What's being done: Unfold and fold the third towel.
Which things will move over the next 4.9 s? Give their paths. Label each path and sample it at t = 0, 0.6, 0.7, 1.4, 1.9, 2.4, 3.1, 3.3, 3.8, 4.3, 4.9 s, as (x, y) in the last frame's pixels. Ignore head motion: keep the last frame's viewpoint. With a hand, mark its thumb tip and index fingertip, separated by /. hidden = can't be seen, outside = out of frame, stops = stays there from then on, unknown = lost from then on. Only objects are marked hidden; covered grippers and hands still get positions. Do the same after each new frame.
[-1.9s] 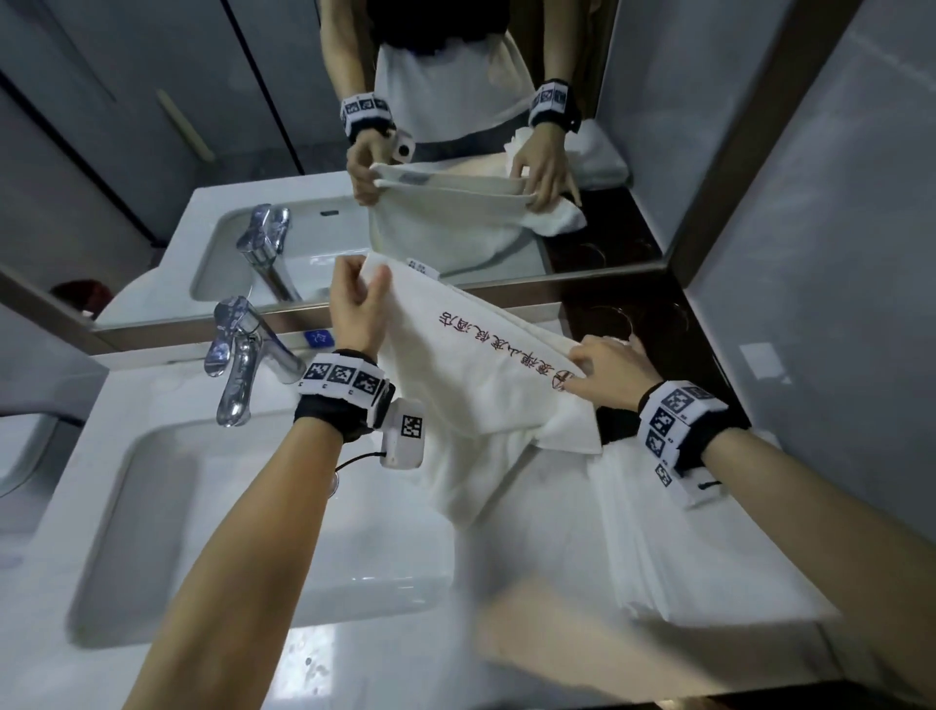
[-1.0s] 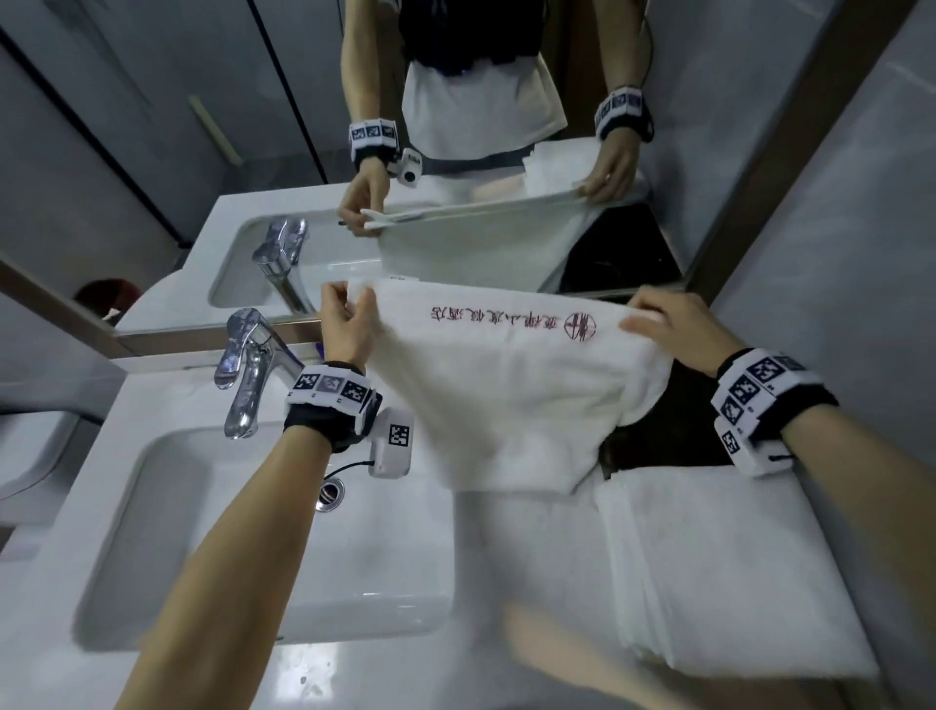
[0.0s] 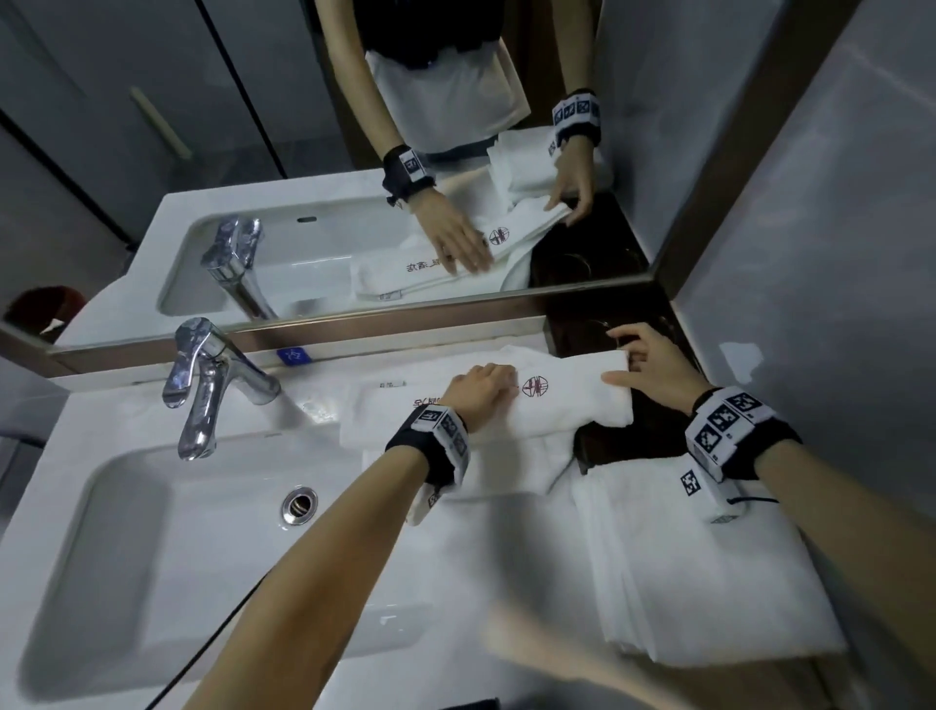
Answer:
white towel with red lettering: (505, 417) (510, 420) (506, 414) (477, 432) (460, 394) (507, 323) (533, 388) (540, 397) (541, 402) (536, 410) (544, 426)
left hand: (511, 389)/(510, 373) (489, 398)/(476, 378) (486, 385)/(470, 368) (373, 432)/(353, 425) (307, 366)/(307, 373) (295, 255)/(299, 268) (392, 332)/(393, 347) (405, 350)/(407, 373) (422, 426)/(416, 423) (423, 486)/(409, 454) (395, 442)/(385, 455)
right hand: (602, 378)/(606, 339) (602, 334)/(581, 316) (601, 319)/(582, 301) (578, 370)/(578, 377) (590, 299)/(594, 302) (693, 212)/(692, 217) (657, 321)/(656, 328) (655, 338)/(658, 345) (635, 409)/(673, 380) (664, 418)/(666, 397) (700, 379)/(708, 373)

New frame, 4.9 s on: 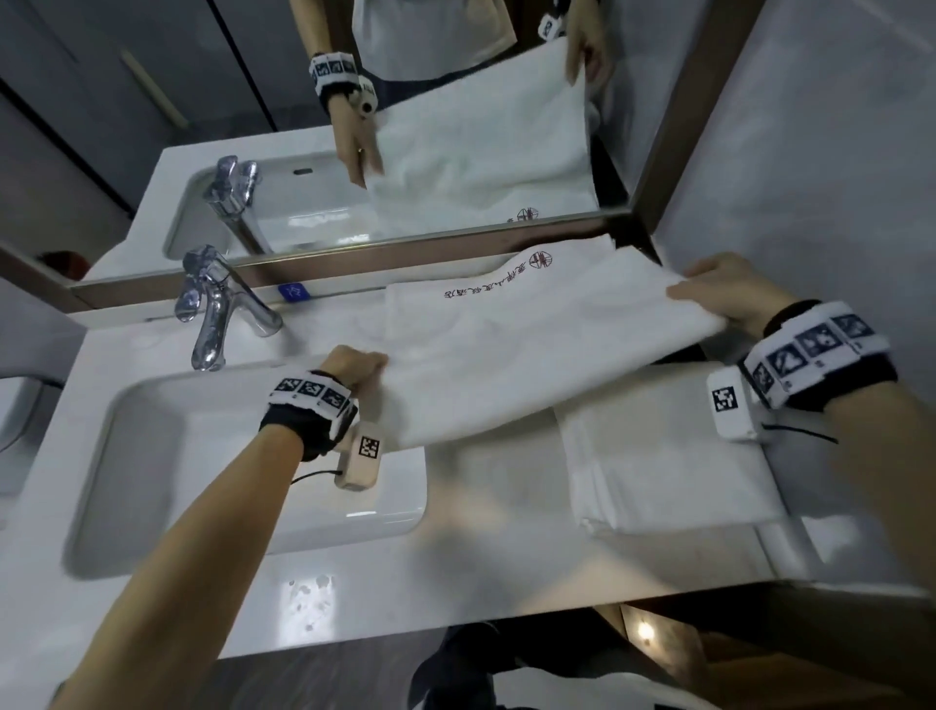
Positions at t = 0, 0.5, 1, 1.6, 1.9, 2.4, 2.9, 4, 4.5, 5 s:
white towel with red lettering: (524, 340) (532, 367) (532, 368) (539, 383) (534, 372) (535, 381) (538, 379) (534, 382) (537, 390) (517, 340)
left hand: (388, 360)/(379, 374) (417, 424)/(403, 438) (402, 429)/(402, 421) (430, 460)/(413, 480) (393, 435)/(382, 439) (429, 417)/(410, 434) (407, 373)/(407, 389) (403, 443)/(398, 450) (384, 490)/(404, 455) (356, 375)/(361, 372)
right hand: (664, 288)/(673, 285) (675, 350)/(675, 365) (689, 361)/(683, 369) (690, 393)/(711, 400) (681, 397)/(696, 398) (647, 336)/(669, 352) (623, 316)/(638, 322) (676, 383)/(683, 378) (709, 441)/(683, 404) (682, 283)/(679, 289)

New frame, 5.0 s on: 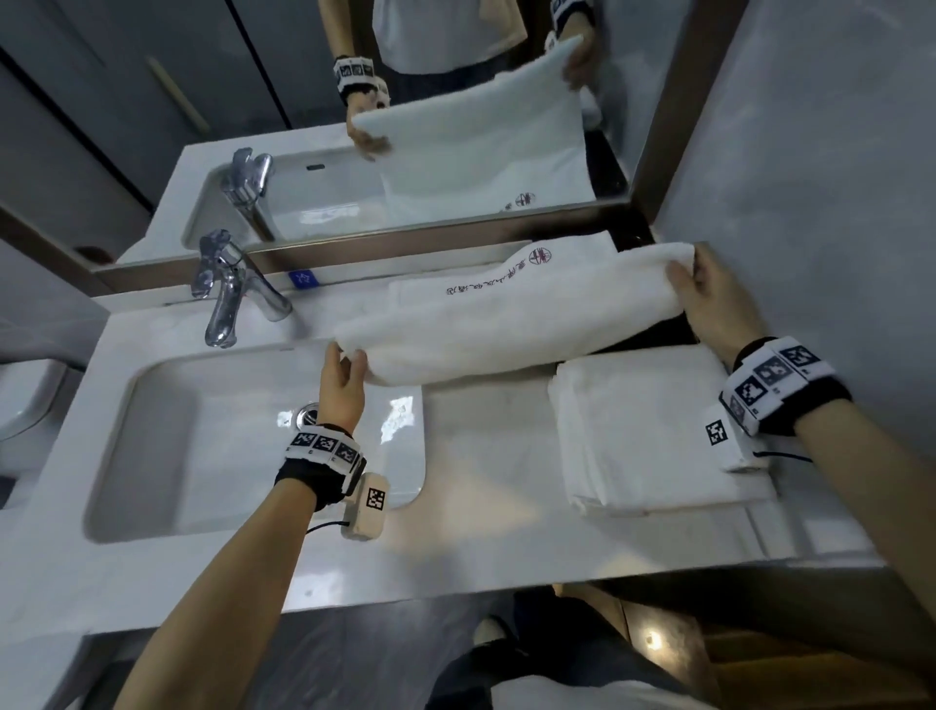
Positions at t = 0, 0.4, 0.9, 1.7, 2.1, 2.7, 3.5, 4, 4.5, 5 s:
white towel with red lettering: (512, 319) (503, 282) (509, 297) (494, 216) (517, 299) (514, 286) (513, 284) (514, 285) (515, 293) (519, 292)
left hand: (359, 353)/(363, 349) (362, 301)/(359, 306) (397, 301)/(384, 304) (357, 274)/(352, 240) (390, 330)/(384, 347) (400, 321)/(380, 319) (414, 322)/(397, 332) (395, 316)/(403, 317) (490, 297)/(478, 263) (501, 321)/(485, 278)
right hand: (671, 262)/(669, 270) (625, 201)/(631, 214) (591, 236)/(615, 235) (632, 195)/(624, 173) (631, 268)/(645, 285) (612, 261)/(630, 252) (609, 275)/(625, 295) (625, 253)/(622, 261) (536, 272)/(527, 239) (566, 280)/(562, 249)

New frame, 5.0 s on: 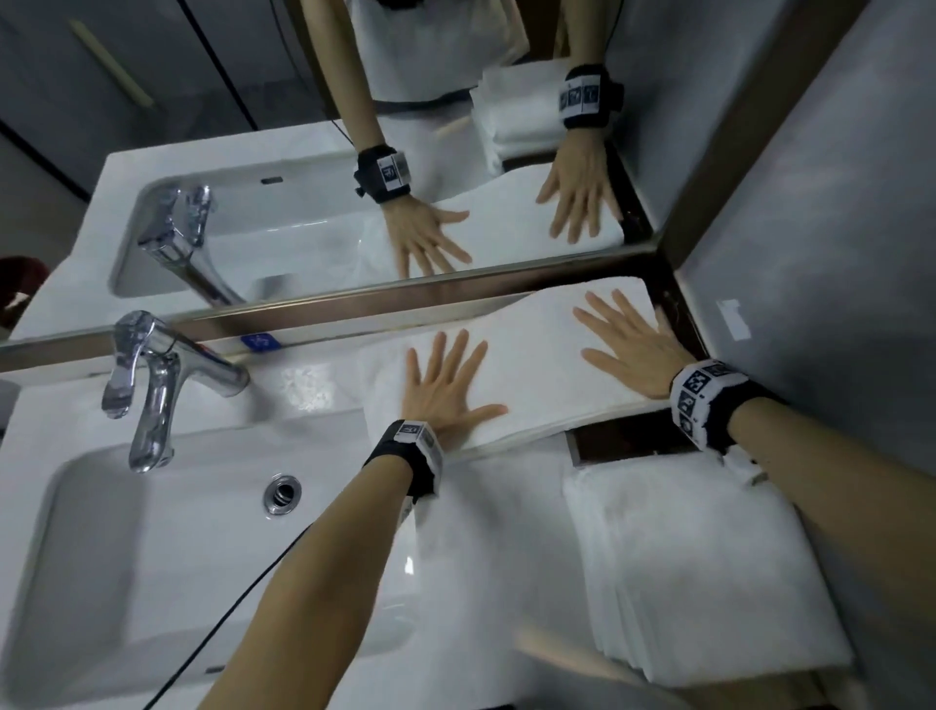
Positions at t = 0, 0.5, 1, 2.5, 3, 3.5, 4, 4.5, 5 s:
white towel with red lettering: (526, 366) (538, 366) (530, 366) (448, 382) (440, 399) (441, 455) (692, 525) (696, 585) (614, 634)
stack of folded white towels: (705, 568) (705, 568) (705, 568) (705, 568) (705, 568) (705, 568) (705, 568) (705, 568) (598, 636)
left hand: (506, 405)/(484, 345) (537, 423)/(516, 339) (499, 388)/(474, 327) (438, 377)/(422, 339) (406, 408)/(348, 383) (385, 453)/(381, 461) (611, 525)/(567, 517) (631, 601)/(583, 585) (545, 645)/(491, 623)
right hand: (584, 354)/(576, 312) (616, 352)/(643, 347) (579, 325)/(573, 297) (457, 369)/(461, 329) (487, 374)/(505, 344) (479, 436)/(497, 432) (791, 513)/(783, 493) (787, 582)/(793, 524) (706, 637)/(699, 564)

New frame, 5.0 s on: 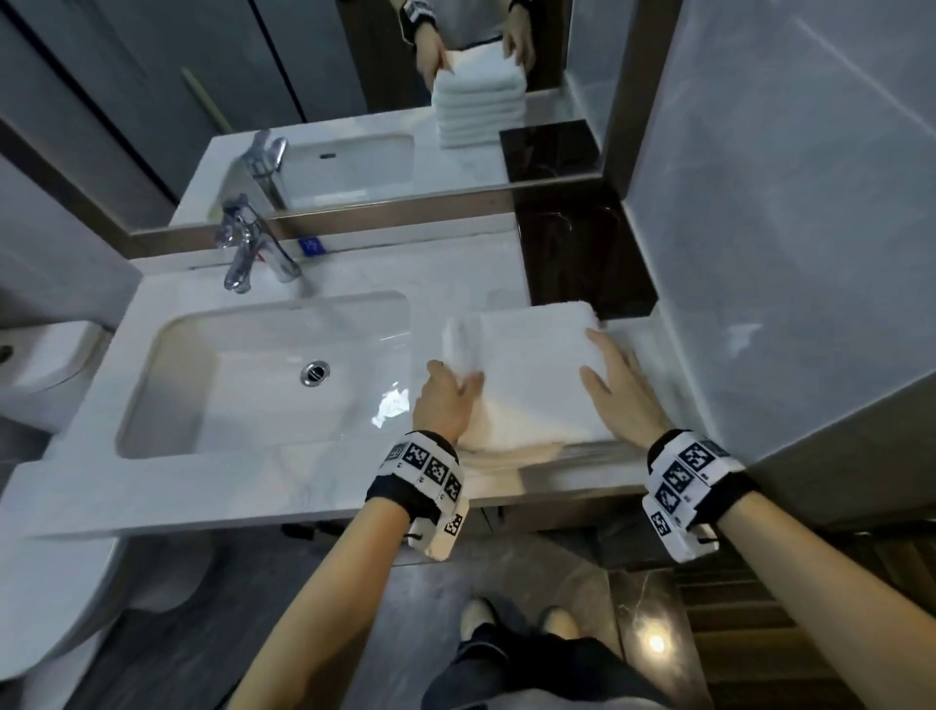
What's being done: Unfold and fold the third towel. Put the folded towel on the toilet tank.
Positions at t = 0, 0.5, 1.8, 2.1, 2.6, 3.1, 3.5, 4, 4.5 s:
white towel with red lettering: (529, 373) (520, 380) (468, 497) (292, 549) outside outside outside outside outside
stack of folded white towels: (532, 417) (522, 419) (479, 516) (322, 558) outside outside outside outside outside
left hand: (481, 373)/(450, 374) (507, 374)/(495, 334) (408, 497)/(426, 517) (224, 591)/(257, 585) outside outside outside outside outside
right hand: (588, 368)/(589, 330) (537, 369)/(542, 327) (512, 484)/(505, 493) (336, 524)/(351, 520) outside outside outside outside outside

